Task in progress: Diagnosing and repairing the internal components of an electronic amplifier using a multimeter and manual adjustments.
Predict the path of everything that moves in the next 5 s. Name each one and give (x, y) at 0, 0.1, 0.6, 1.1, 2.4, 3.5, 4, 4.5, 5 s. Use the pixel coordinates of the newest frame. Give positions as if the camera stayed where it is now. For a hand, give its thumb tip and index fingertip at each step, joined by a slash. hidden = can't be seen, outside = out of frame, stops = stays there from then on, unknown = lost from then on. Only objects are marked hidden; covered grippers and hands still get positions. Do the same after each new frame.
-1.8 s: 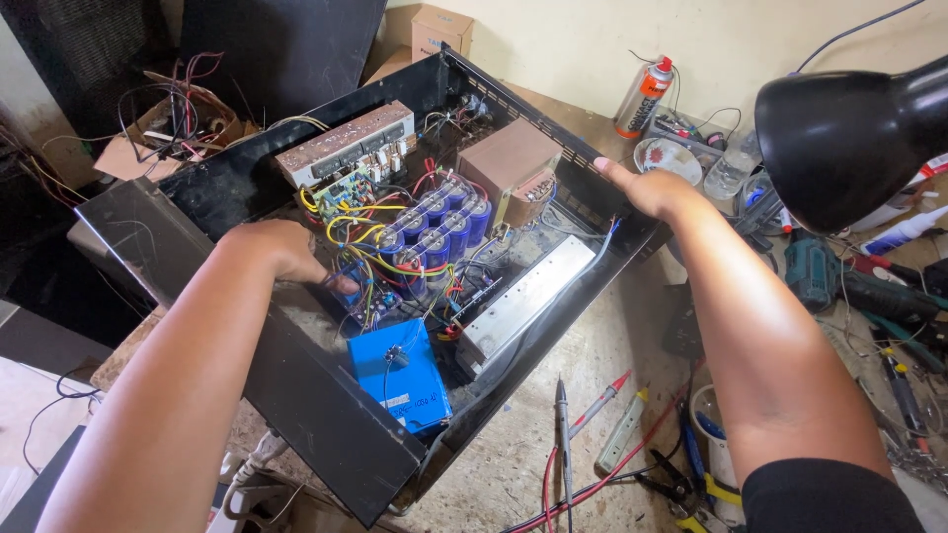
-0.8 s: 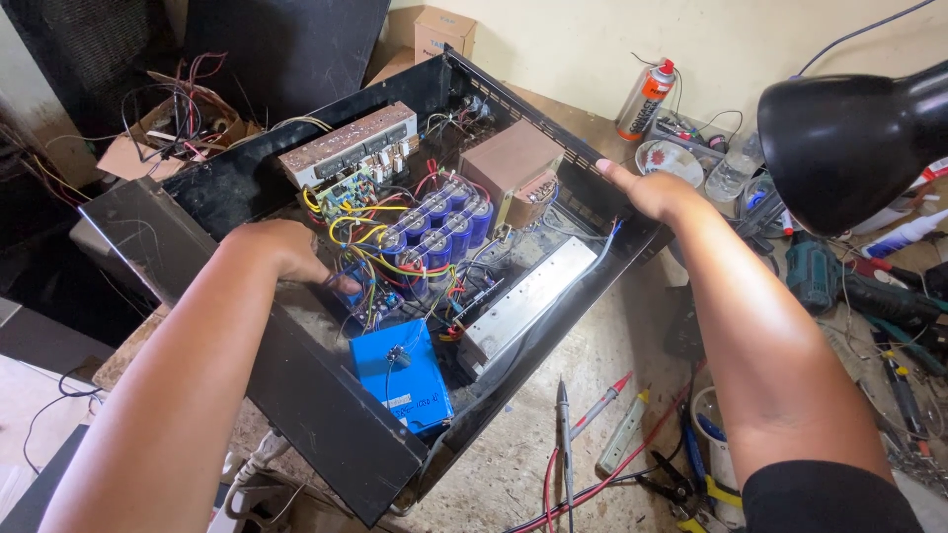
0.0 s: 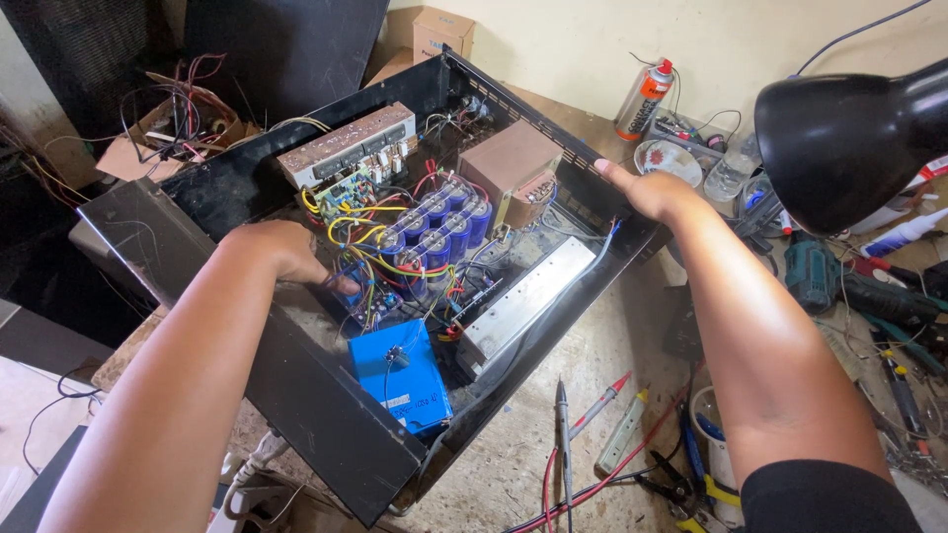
left hand: (357, 296)/(303, 274) (358, 297)/(303, 274) (359, 297)/(303, 271) (361, 297)/(306, 269) (360, 300)/(305, 267) (365, 292)/(303, 256) (365, 292)/(302, 254) (360, 305)/(303, 266) (362, 306)/(305, 268)

